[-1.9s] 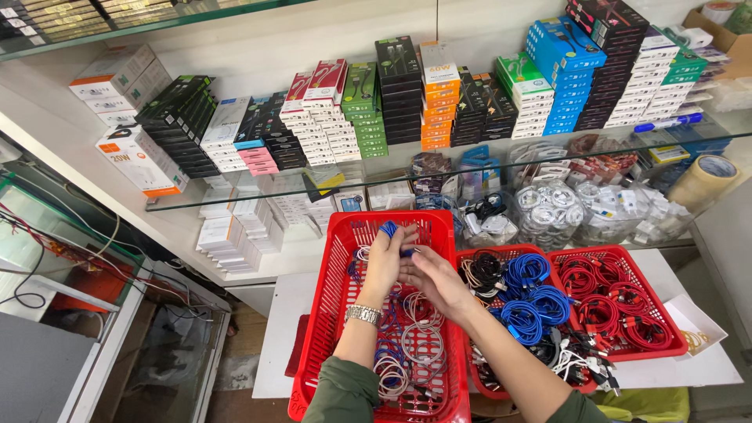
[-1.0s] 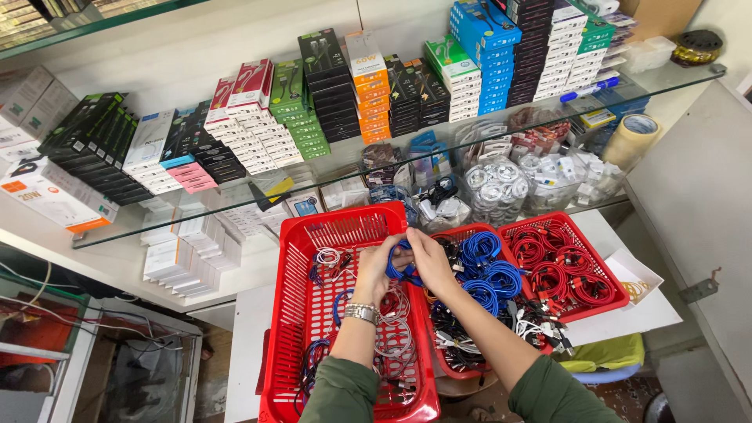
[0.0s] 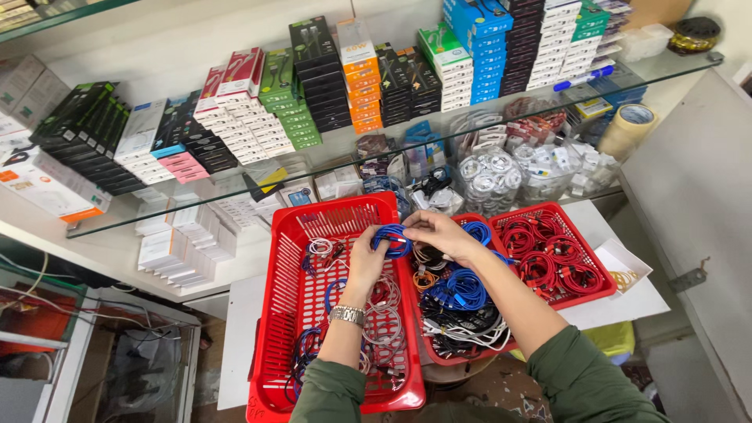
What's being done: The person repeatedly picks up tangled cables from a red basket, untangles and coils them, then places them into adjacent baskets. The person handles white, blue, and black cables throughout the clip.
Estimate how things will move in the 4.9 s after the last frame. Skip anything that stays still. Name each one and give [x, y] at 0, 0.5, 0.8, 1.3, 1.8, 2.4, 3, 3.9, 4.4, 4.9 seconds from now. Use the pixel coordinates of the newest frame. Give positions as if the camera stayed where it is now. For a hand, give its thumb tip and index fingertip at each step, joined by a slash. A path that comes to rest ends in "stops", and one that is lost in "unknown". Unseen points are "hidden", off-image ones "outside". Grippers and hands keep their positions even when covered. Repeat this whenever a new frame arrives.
blue braided cable: [391, 241] [445, 222] [459, 220] [479, 233] [466, 238] stops
blue braided cable: [335, 296] [335, 296] [335, 296] [335, 296] [335, 296] [321, 281] [336, 237] [342, 232] [327, 230] [341, 243]
left hand: [391, 237]/[392, 227] [443, 223]/[437, 213] [457, 211]/[448, 206] [475, 241]/[472, 227] [318, 268]/[321, 263] [321, 288]/[317, 274] [262, 206]/[280, 207] [321, 230]/[337, 232] [293, 237]/[303, 254] [355, 253]/[356, 246]
right hand: [405, 232]/[404, 228] [446, 221]/[455, 208] [472, 218]/[463, 205] [486, 229]/[485, 215] [357, 265]/[353, 257] [326, 282]/[328, 276] [359, 219]/[355, 226] [362, 194]/[355, 208] [370, 228]/[377, 231] [334, 220]/[331, 222]

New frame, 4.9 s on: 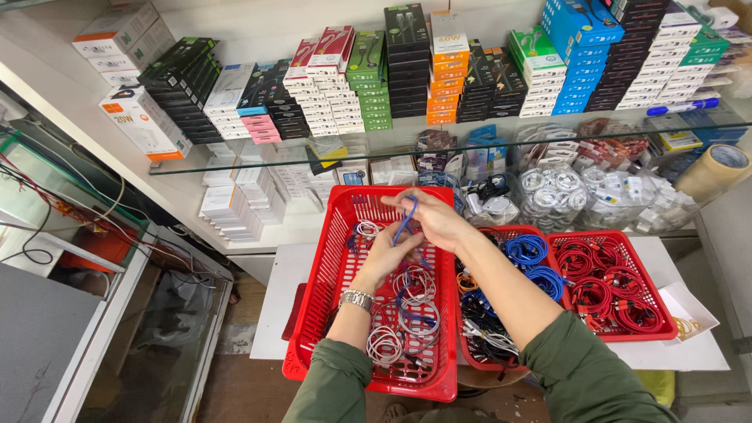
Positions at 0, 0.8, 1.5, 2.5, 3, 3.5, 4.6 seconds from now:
blue braided cable: [407, 223] [357, 228] [359, 237] [362, 222] [374, 243] [361, 247] [365, 220]
left hand: [415, 236]/[416, 230] [365, 225]/[371, 221] [332, 236]/[337, 243] [321, 219]/[330, 220] [372, 225]/[373, 228] [360, 228]/[368, 240] [344, 200]/[356, 206]
right hand: [405, 200]/[400, 201] [378, 246]/[375, 225] [395, 210]/[389, 222] [401, 196]/[398, 195] [386, 234]/[378, 221] [384, 210]/[381, 212] [374, 234]/[365, 241]

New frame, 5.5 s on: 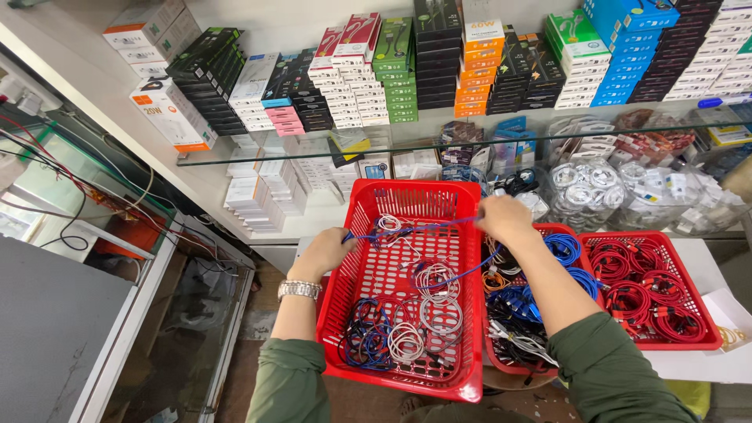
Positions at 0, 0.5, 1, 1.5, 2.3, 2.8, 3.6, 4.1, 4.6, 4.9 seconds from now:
blue braided cable: [405, 231] [386, 240] [374, 228] [379, 220] [384, 242] [377, 216] [426, 225] [431, 212] [442, 212] [454, 219]
left hand: [356, 239]/[349, 243] [363, 221]/[360, 243] [359, 204]/[356, 205] [363, 244]/[359, 251] [384, 226]/[383, 251] [396, 212]/[387, 221] [417, 218]/[420, 222] [428, 216]/[423, 213] [437, 222]/[433, 215] [448, 226]/[447, 219]
right hand: [478, 226]/[482, 219] [476, 188]/[472, 191] [399, 250]/[395, 263] [481, 170]/[483, 171] [438, 202]/[435, 205] [408, 249]/[400, 240] [444, 217]/[433, 220] [440, 242]/[438, 237] [450, 232]/[452, 228] [457, 226]/[454, 225]

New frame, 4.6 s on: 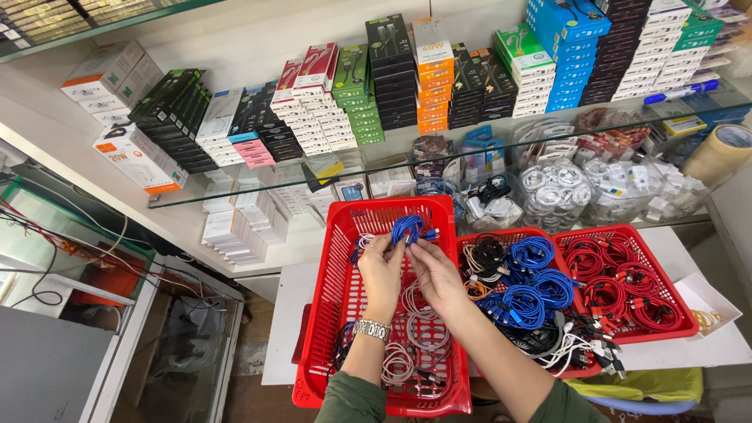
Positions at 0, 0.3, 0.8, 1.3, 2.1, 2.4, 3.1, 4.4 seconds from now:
blue braided cable: [408, 230] [419, 236] [482, 264] [534, 281] [548, 285] stops
black braided cable: [352, 349] [352, 349] [352, 349] [352, 349] [352, 349] [352, 349] [360, 336] [373, 242]
coiled white cable: [396, 364] [396, 364] [396, 364] [396, 364] [396, 364] [396, 364] [395, 343] [410, 301]
loose white cable: [419, 301] [419, 301] [419, 301] [419, 301] [412, 292] [406, 289] [384, 251] [384, 251]
left hand: [402, 241]/[398, 236] [414, 244]/[412, 237] [480, 259]/[477, 254] [527, 288]/[522, 269] [380, 267]/[378, 264] [362, 273]/[364, 272] [367, 323]/[365, 314] [345, 256]/[348, 237]
right hand: [418, 248]/[421, 244] [424, 242]/[422, 241] [495, 270]/[491, 252] [546, 289]/[554, 272] [414, 286]/[413, 285] [409, 289]/[408, 288] [395, 348]/[381, 317] [399, 222]/[395, 221]

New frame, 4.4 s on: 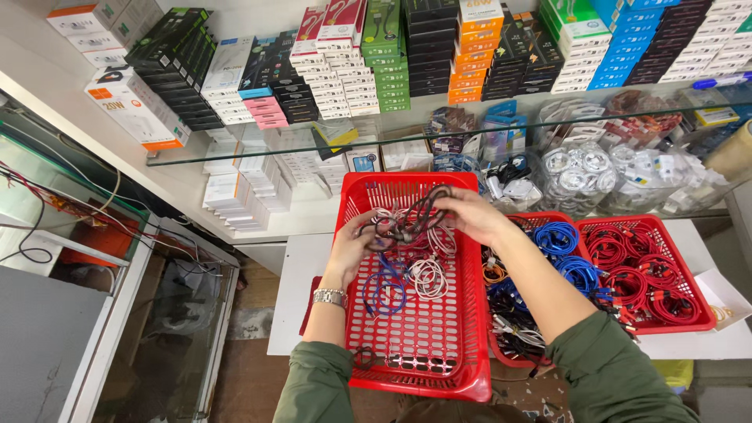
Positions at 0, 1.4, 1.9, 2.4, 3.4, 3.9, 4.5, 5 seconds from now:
black braided cable: [409, 220] [411, 253] [429, 219] [438, 249] [384, 236] [426, 249] [355, 227] [349, 204]
left hand: [372, 232]/[376, 211] [392, 197]/[407, 201] [400, 207]/[414, 213] [421, 230]/[427, 249] [400, 237]/[390, 236] [408, 225]/[413, 240] [327, 206]/[332, 213] [357, 195]/[356, 196]
right hand: [435, 200]/[430, 199] [394, 269]/[381, 279] [434, 223]/[425, 227] [443, 225]/[436, 228] [455, 218]/[446, 219] [419, 267]/[407, 253] [501, 219]/[490, 230] [427, 285]/[424, 282]

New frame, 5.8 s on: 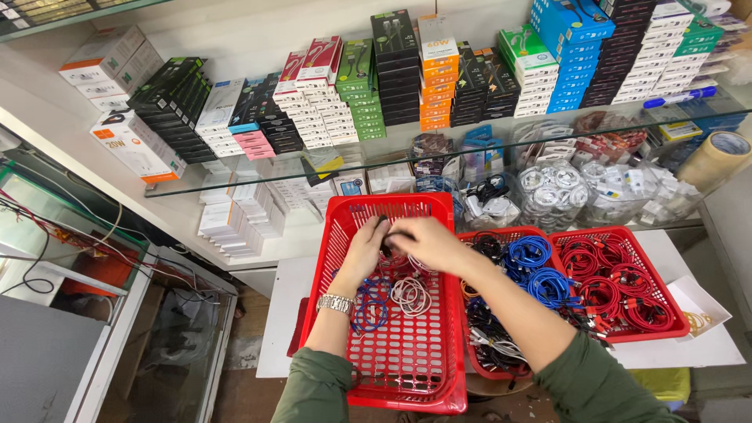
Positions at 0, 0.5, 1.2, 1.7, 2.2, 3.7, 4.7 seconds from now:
black braided cable: [387, 235] [413, 235] [427, 234] [473, 230] [503, 229] [483, 247] hidden
blue cable: [369, 307] [369, 307] [369, 307] [369, 307] [369, 307] [369, 307] [365, 247]
loose white cable: [392, 247] [392, 247] [392, 247] [392, 247] [392, 247] [390, 241] [378, 243]
left hand: [383, 220]/[393, 227] [402, 237]/[409, 232] [415, 233]/[421, 232] [463, 228]/[462, 226] [496, 229]/[491, 228] [372, 243]/[373, 242] [352, 246]/[355, 236]
right hand: [394, 243]/[393, 241] [418, 221]/[414, 217] [446, 227]/[439, 222] [475, 236]/[471, 236] [518, 228]/[519, 207] [409, 246]/[407, 242] [389, 221]/[383, 222]

